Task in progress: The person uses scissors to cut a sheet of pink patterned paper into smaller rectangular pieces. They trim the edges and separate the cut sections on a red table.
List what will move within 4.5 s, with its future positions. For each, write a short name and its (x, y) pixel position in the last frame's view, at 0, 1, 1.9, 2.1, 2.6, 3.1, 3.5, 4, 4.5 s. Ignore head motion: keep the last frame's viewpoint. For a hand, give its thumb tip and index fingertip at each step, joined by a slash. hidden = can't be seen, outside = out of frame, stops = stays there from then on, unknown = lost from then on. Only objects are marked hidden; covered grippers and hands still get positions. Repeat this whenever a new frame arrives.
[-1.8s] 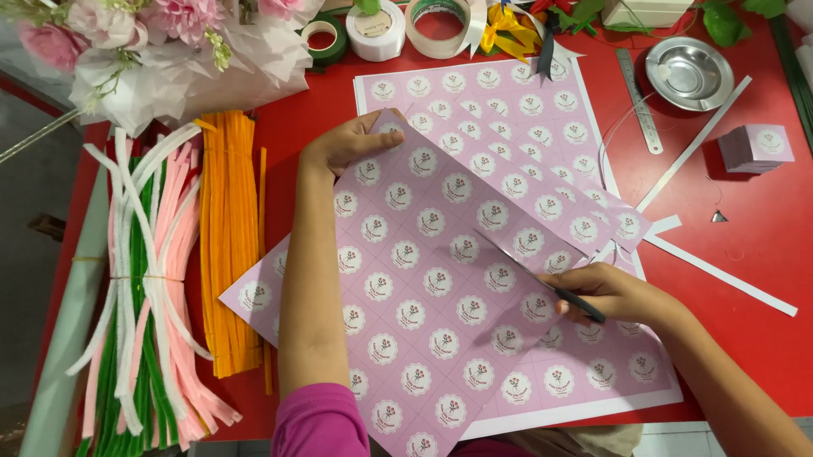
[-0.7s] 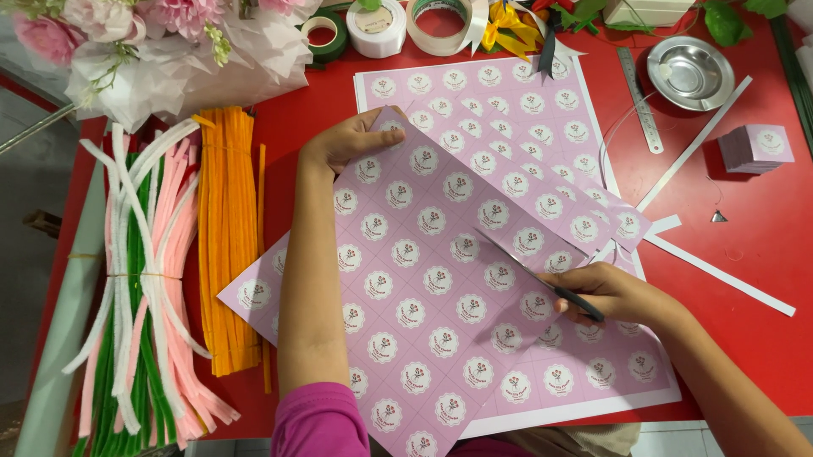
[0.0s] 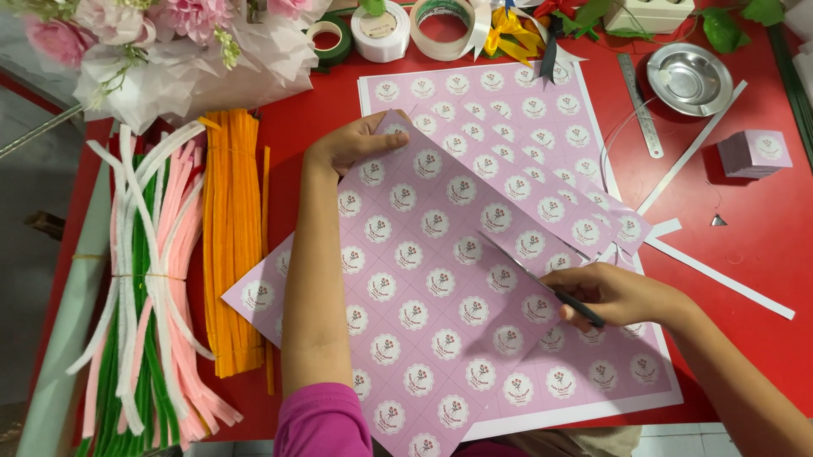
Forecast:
left hand: (406, 137)/(414, 125) (405, 137)/(399, 116) (406, 137)/(410, 122) (406, 137)/(414, 125) (406, 135)/(397, 116) (406, 136)/(407, 120) stops
right hand: (557, 313)/(531, 303) (554, 307)/(535, 303) (553, 307)/(529, 299) (558, 313)/(529, 282) (552, 306)/(532, 297) (551, 303)/(528, 292) (550, 304)/(535, 303) (550, 304)/(540, 307) (550, 305)/(541, 308)

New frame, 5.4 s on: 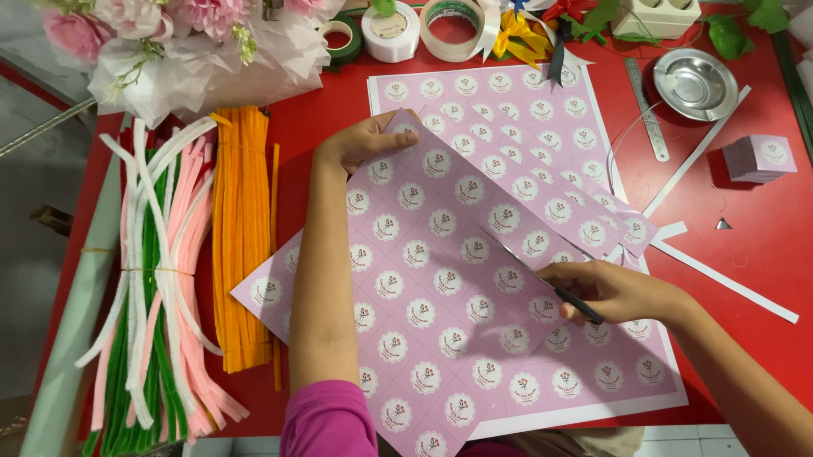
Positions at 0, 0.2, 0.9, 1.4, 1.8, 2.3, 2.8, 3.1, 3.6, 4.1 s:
black-handled scissors: (546, 281) (540, 274) (541, 273) (540, 274) (539, 273) (539, 272) (539, 274) (540, 270) (539, 268) (536, 265)
right hand: (556, 315)/(531, 289) (547, 300)/(528, 291) (551, 298)/(556, 306) (553, 300)/(539, 290) (549, 301)/(540, 296) (547, 299)/(531, 287) (553, 312)/(522, 273) (555, 301)/(523, 279) (553, 294)/(536, 292) (548, 290)/(566, 292)

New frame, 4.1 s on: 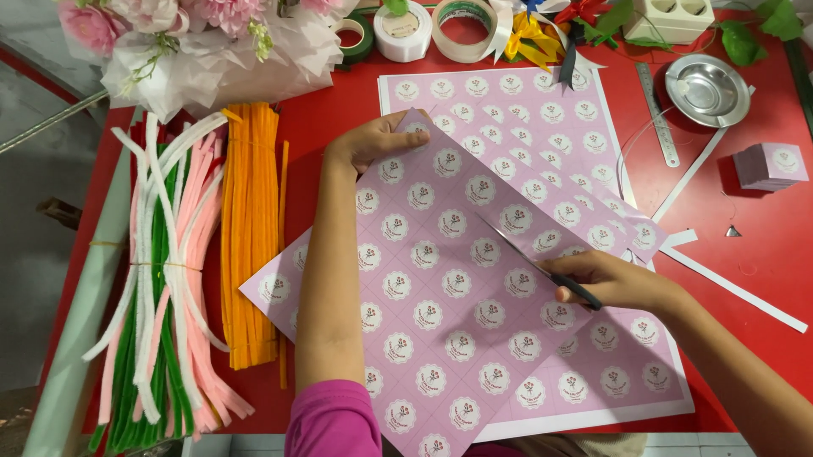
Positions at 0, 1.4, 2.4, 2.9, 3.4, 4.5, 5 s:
right hand: (556, 294)/(574, 297) (548, 297)/(574, 302) (547, 298)/(524, 274) (542, 295)/(521, 285) (541, 291)/(554, 298) (538, 292)/(545, 297) (538, 294)/(529, 290)

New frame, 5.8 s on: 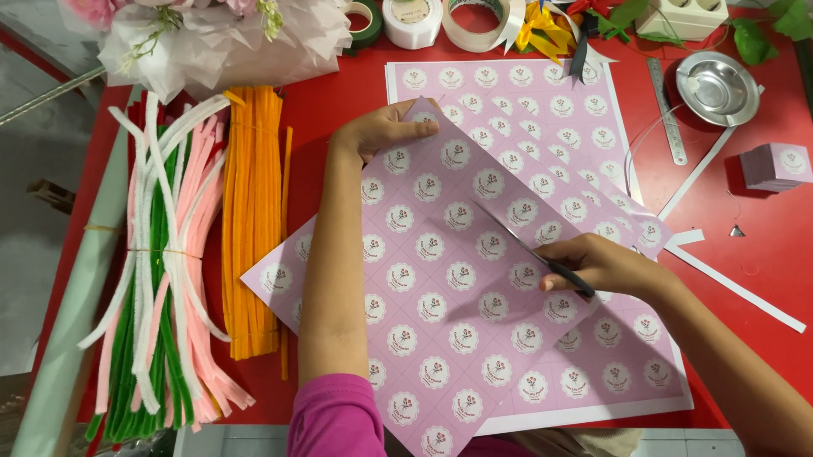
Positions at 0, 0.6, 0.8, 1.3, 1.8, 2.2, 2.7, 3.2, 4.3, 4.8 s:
black-handled scissors: (541, 258) (539, 258) (540, 258) (539, 258) (539, 258) (537, 258) (532, 250) stops
right hand: (541, 288)/(531, 265) (543, 287)/(532, 266) (542, 288)/(532, 267) (545, 287)/(534, 268) (545, 285)/(535, 269) (539, 287)/(526, 263) (530, 275)/(539, 277) stops

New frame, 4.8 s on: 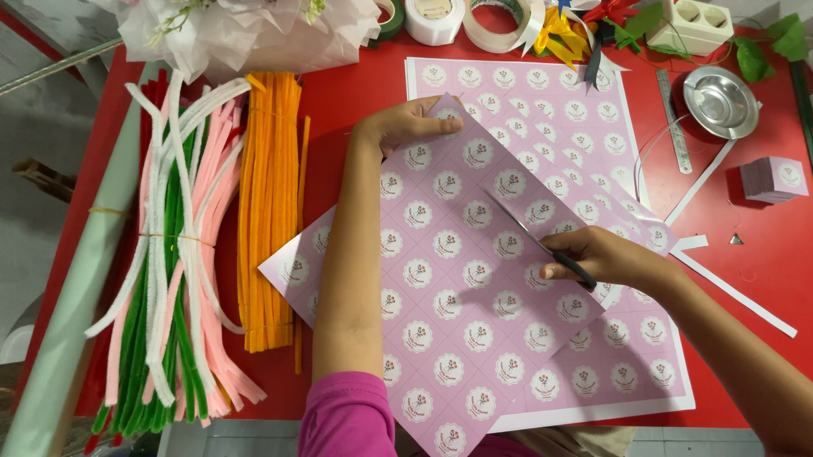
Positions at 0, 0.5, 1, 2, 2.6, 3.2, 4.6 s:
pink patterned paper sheet: (447, 273) (446, 273) (447, 273) (473, 262) (497, 265) (503, 267) (478, 266)
black-handled scissors: (545, 248) (544, 249) (544, 248) (571, 234) (587, 248) (580, 246) (570, 248)
left hand: (462, 124)/(469, 110) (462, 123)/(469, 110) (461, 122)/(468, 111) (466, 135)/(470, 132) (450, 194)/(454, 191) (455, 190)/(458, 195) (421, 195)/(424, 204)
right hand: (547, 277)/(541, 262) (548, 275)/(538, 251) (548, 275)/(540, 257) (576, 243)/(553, 247) (597, 281)/(563, 261) (590, 281)/(564, 267) (576, 280)/(576, 276)

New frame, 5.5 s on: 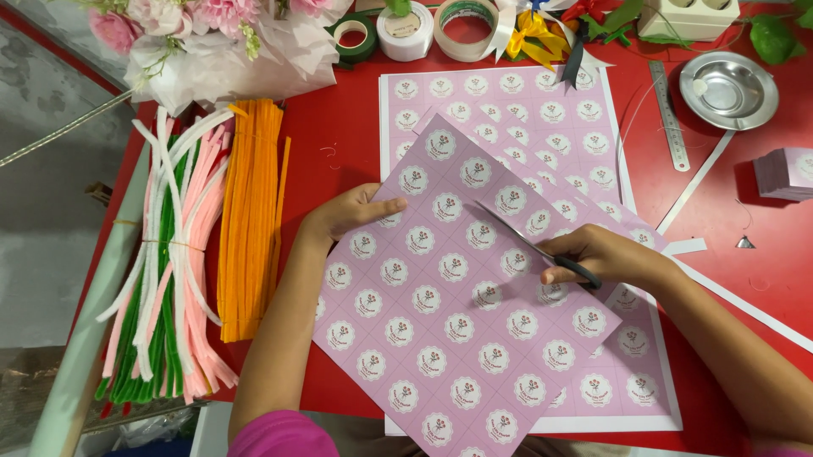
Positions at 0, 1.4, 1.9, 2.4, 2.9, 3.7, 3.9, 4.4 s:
black-handled scissors: (540, 250) (537, 243) (538, 246) (538, 245) (538, 244) (524, 245) stops
left hand: (394, 201)/(403, 210) (389, 197)/(397, 207) (391, 199)/(395, 213) (389, 196)/(395, 210) (398, 197)/(404, 211) (397, 210)/(393, 225) (396, 209)/(414, 211) (398, 209)/(395, 222)
right hand: (545, 281)/(542, 272) (535, 271)/(530, 257) (535, 274)/(531, 260) (538, 273)/(530, 257) (538, 271)/(530, 256) (518, 276)/(557, 262) (517, 269)/(553, 263) (515, 268)/(556, 260)

